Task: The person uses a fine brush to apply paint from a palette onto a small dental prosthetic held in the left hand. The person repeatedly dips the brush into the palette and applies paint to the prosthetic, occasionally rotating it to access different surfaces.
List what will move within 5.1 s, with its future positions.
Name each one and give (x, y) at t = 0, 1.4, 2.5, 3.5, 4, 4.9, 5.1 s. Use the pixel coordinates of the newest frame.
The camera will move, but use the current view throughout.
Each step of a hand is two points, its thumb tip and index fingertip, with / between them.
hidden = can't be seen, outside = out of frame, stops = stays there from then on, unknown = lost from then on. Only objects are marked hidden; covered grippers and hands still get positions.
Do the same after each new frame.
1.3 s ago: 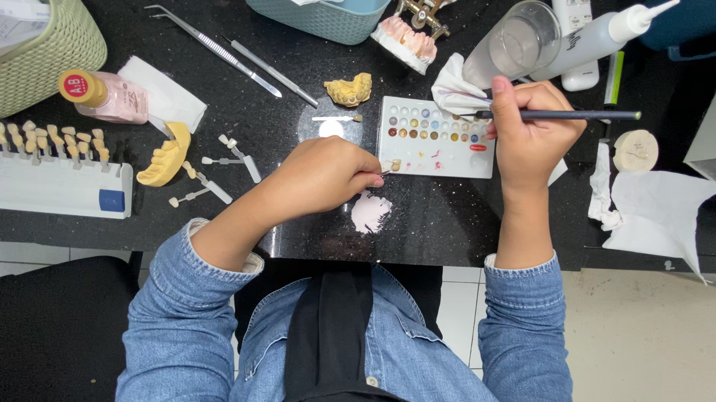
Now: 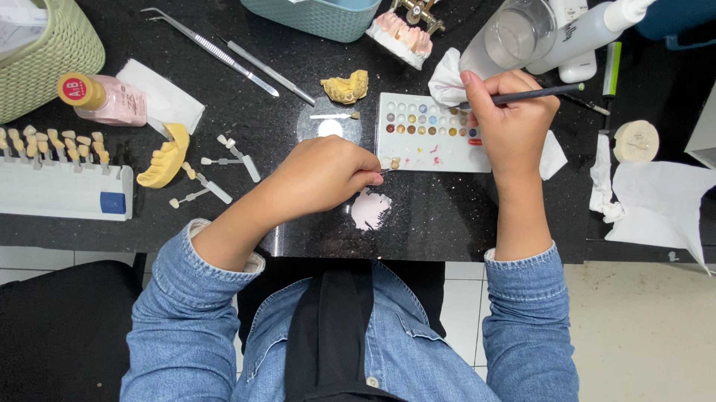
dark blue fine paint brush: (520, 96) (539, 97) (579, 136) (547, 112) (603, 106) (494, 124) (487, 127)
small dental crown prosthetic: (394, 163) (394, 161) (399, 120) (394, 104) (392, 97) (398, 114) (399, 117)
metal locking tweezers: (384, 170) (383, 168) (388, 130) (385, 115) (383, 108) (381, 122) (384, 125)
left hand: (379, 181)/(374, 177) (380, 179)/(375, 176) (386, 145)/(379, 142) (381, 135)/(376, 138) (368, 129)/(374, 126) (371, 132)/(381, 121) (372, 135)/(379, 123)
right hand: (466, 77)/(474, 100) (488, 73)/(496, 91) (526, 107)/(529, 90) (494, 97)/(519, 95) (549, 88)/(569, 94) (443, 116)/(463, 115) (437, 118)/(457, 117)

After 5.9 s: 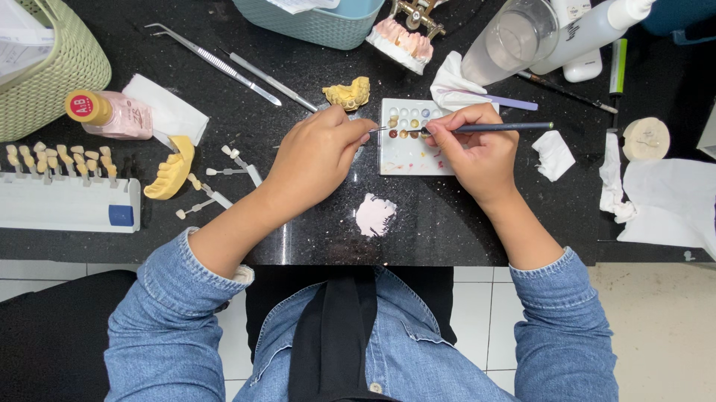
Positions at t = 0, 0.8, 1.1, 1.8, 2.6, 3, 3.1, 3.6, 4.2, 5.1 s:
dark blue fine paint brush: (479, 128) (480, 129) (485, 129) (471, 76) (431, 89) (431, 89) (428, 92) (428, 91) (438, 81) (512, 75)
right hand: (435, 127)/(450, 125) (436, 127)/(450, 126) (438, 123)/(454, 122) (428, 92)/(452, 75) (395, 103)/(411, 82) (393, 105)/(409, 85) (390, 106)/(407, 86) (390, 109)/(408, 89) (398, 103)/(414, 85) (477, 57)/(494, 59)

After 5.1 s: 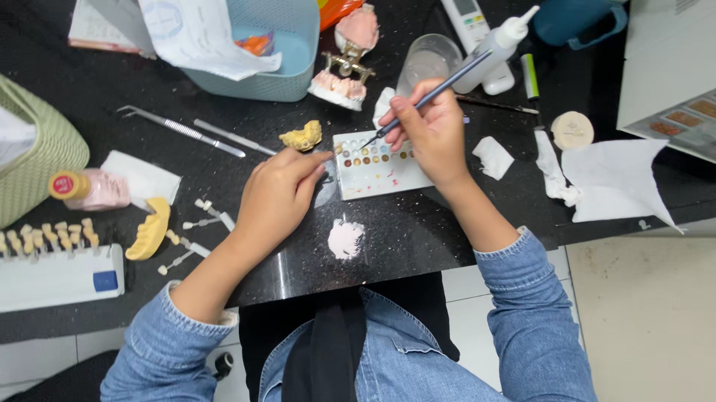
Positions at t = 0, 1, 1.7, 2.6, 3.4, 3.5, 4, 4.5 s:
dark blue fine paint brush: (425, 99) (438, 124) (420, 128) (403, 135) (407, 128) (408, 128) (408, 130) (422, 124)
small dental crown prosthetic: (339, 148) (349, 151) (346, 154) (346, 157) stops
right hand: (394, 91)/(409, 90) (383, 118)/(405, 126) (369, 131)/(392, 136) (359, 141)/(380, 145) (358, 130)/(381, 134) (359, 130)/(381, 134) (356, 131)/(379, 135) (377, 117)/(397, 124)

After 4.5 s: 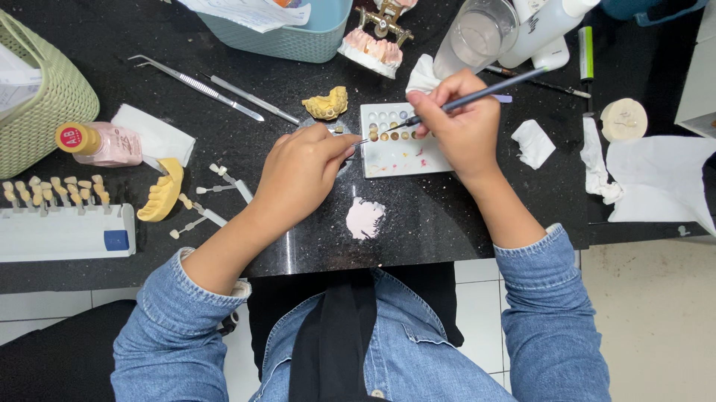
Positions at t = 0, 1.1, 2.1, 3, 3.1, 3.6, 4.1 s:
dark blue fine paint brush: (462, 100) (487, 147) (493, 142) (495, 142) (490, 144) (496, 143) (490, 150)
small dental crown prosthetic: (374, 134) (381, 151) stops
metal locking tweezers: (362, 142) (366, 157) stops
left hand: (348, 153)/(358, 143) (347, 166)/(364, 149) stops
right hand: (412, 88)/(433, 98) (435, 130)/(445, 141) (441, 124)/(451, 136) (444, 124)/(450, 135) (435, 123)/(443, 138) (443, 124)/(450, 137) (430, 128)/(441, 142)

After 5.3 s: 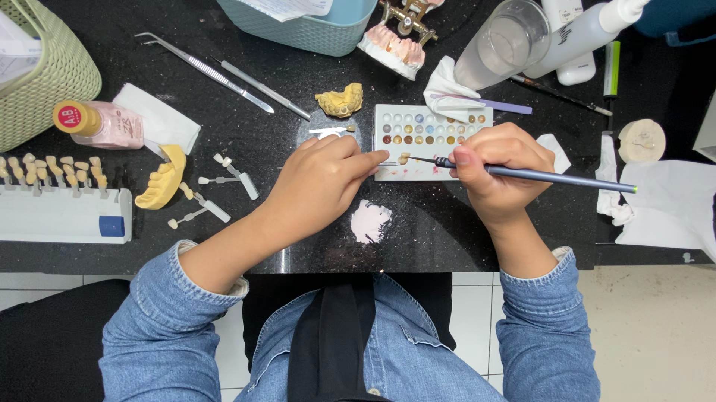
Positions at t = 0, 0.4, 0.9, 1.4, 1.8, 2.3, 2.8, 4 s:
dark blue fine paint brush: (522, 174) (522, 176) (535, 170) (547, 190) (537, 193) (525, 207) (500, 213) (496, 210)
small dental crown prosthetic: (403, 159) (402, 159) (401, 153) (399, 208) (402, 209) (376, 206) (370, 217) (371, 217)
metal locking tweezers: (387, 164) (387, 164) (385, 161) (386, 202) (359, 178) (343, 161) (338, 160) (337, 159)
left hand: (370, 173)/(383, 157) (371, 174)/(383, 158) (369, 173)/(381, 158) (362, 200)/(386, 197) (361, 204)/(381, 205) (351, 196)/(349, 192) (345, 204)/(340, 197) (345, 205)/(346, 197)
right hand: (458, 141)/(471, 156) (458, 146)/(471, 158) (477, 140)/(485, 152) (508, 180)/(493, 180) (503, 179)/(490, 185) (491, 196)/(484, 195) (442, 203)/(453, 203) (441, 198)/(449, 202)

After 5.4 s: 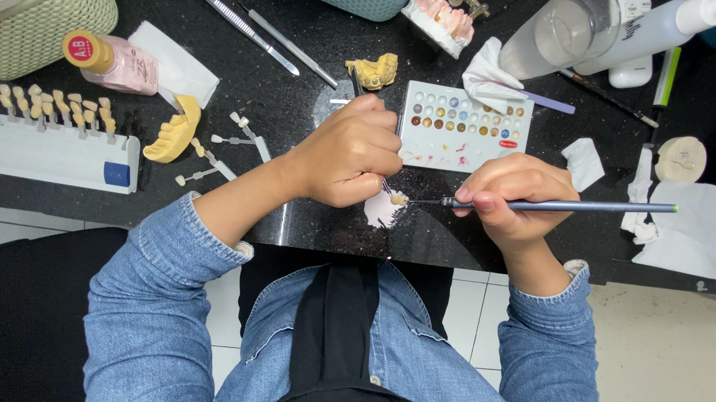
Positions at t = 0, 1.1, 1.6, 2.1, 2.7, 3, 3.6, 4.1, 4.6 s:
dark blue fine paint brush: (541, 205) (544, 204) (541, 208) (537, 206) (545, 200) (542, 204) (550, 200) (546, 199) (575, 179)
small dental crown prosthetic: (398, 200) (402, 194) (402, 193) (401, 194) (402, 195) (402, 195) (398, 197) (399, 197) (404, 81)
metal locking tweezers: (370, 134) (363, 131) (361, 131) (360, 131) (362, 129) (363, 130) (369, 131) (368, 131) (381, 84)
left hand: (374, 183)/(372, 175) (377, 179)/(370, 172) (377, 178)/(368, 169) (377, 177)/(367, 169) (376, 178)/(367, 170) (377, 179)/(369, 171) (373, 182)/(371, 171) (373, 182)/(371, 171) (355, 91)/(357, 94)
right hand: (475, 189)/(480, 196) (474, 181)/(483, 192) (469, 184)/(479, 194) (463, 183)/(475, 192) (473, 176)/(484, 186) (470, 178)/(481, 190) (500, 178)/(492, 186) (486, 177)/(487, 188) (551, 159)/(534, 158)

